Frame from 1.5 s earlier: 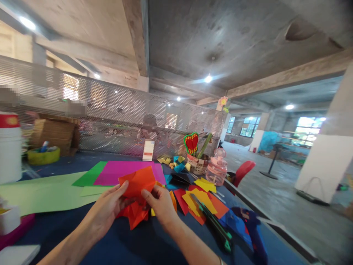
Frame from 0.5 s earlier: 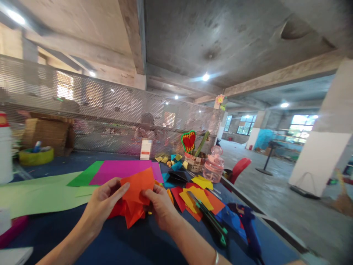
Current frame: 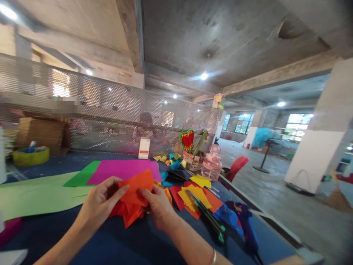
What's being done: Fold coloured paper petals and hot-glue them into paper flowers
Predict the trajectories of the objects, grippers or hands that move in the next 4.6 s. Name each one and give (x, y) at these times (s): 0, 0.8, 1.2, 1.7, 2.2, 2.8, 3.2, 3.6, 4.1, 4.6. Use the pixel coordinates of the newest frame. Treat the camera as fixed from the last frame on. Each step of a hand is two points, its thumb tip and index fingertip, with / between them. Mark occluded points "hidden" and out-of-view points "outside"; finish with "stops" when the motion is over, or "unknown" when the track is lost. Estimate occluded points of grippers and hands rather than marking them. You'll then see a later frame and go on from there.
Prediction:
orange folded paper: (134, 195) (135, 198) (135, 199) (135, 201) (133, 204) (131, 208) (129, 209) (129, 213) (127, 203) (128, 209)
left hand: (132, 191)/(126, 189) (129, 199)/(133, 185) (128, 199)/(134, 189) (126, 199)/(135, 189) (126, 197)/(131, 186) (130, 198)/(132, 183) (126, 194)/(129, 179) (122, 200)/(135, 194) (132, 190)/(132, 186) (130, 195)/(131, 191)
right hand: (139, 190)/(137, 189) (137, 195)/(134, 194) (139, 191)/(137, 196) (137, 194)/(136, 198) unknown

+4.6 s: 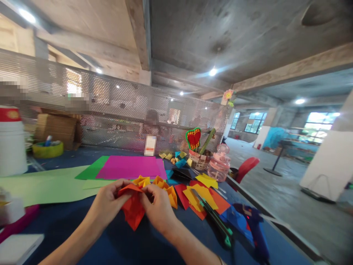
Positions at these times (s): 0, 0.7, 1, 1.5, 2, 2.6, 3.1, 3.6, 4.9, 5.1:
left hand: (135, 191)/(136, 188) (130, 184)/(130, 185) (135, 190)/(133, 190) (137, 196)/(137, 192) (137, 198)/(140, 191) (137, 200)/(141, 192) (139, 199)/(141, 201) (135, 192)/(136, 197) (131, 192)/(130, 203) (133, 187)/(129, 201)
right hand: (140, 193)/(136, 197) (141, 195)/(137, 183) (135, 196)/(132, 194) (138, 195)/(137, 196) (142, 195)/(139, 192) (142, 197)/(139, 195) (146, 193)/(143, 195) (144, 190)/(139, 189) (142, 194)/(138, 200) (146, 188)/(143, 192)

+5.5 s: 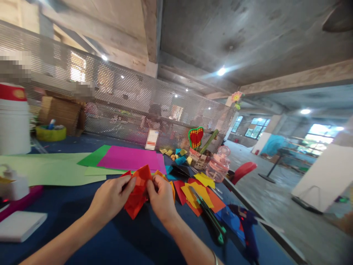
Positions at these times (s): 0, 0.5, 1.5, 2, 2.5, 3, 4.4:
left hand: (135, 180)/(129, 192) (130, 170)/(129, 169) (135, 174)/(133, 173) (132, 177)/(127, 178) (134, 179)/(136, 174) (139, 181)/(140, 170) (137, 195)/(150, 173)
right hand: (148, 180)/(147, 188) (144, 186)/(142, 185) (146, 183)/(148, 189) (136, 187)/(137, 185) (140, 184)/(139, 186) (145, 181)/(142, 185) (146, 183)/(147, 188)

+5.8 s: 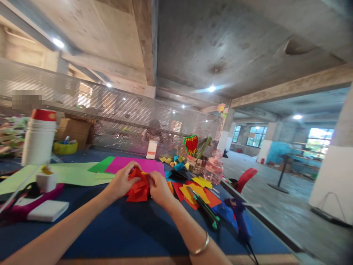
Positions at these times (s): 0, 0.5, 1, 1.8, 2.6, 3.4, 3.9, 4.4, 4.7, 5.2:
left hand: (141, 178)/(141, 172) (142, 185)/(147, 179) (142, 178)/(139, 180) (144, 174)/(143, 175) (139, 173)/(139, 174) (139, 171)/(137, 175) (139, 171)/(136, 176) (142, 177)/(140, 180) (138, 183)/(139, 183) (136, 186)/(135, 186)
right hand: (149, 178)/(143, 179) (144, 178)/(140, 179) (145, 174)/(142, 176) (144, 179)/(145, 183) (143, 179)/(143, 185) (149, 172)/(142, 182) (145, 177)/(143, 181) (145, 180)/(143, 184) (145, 184)/(143, 186) (144, 186)/(140, 186)

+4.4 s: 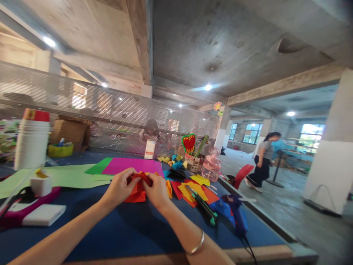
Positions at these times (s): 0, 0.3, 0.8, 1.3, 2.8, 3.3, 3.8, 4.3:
left hand: (140, 177)/(138, 180) (137, 184)/(137, 183) (134, 186)/(133, 186) (134, 187)/(138, 186) (138, 179)/(140, 180) stops
right hand: (143, 180)/(141, 184) (143, 184)/(141, 186) (142, 186)/(139, 186) (145, 186)/(140, 185) (142, 180)/(141, 174) (143, 179)/(142, 178) (142, 178)/(142, 178) (144, 179)/(141, 175)

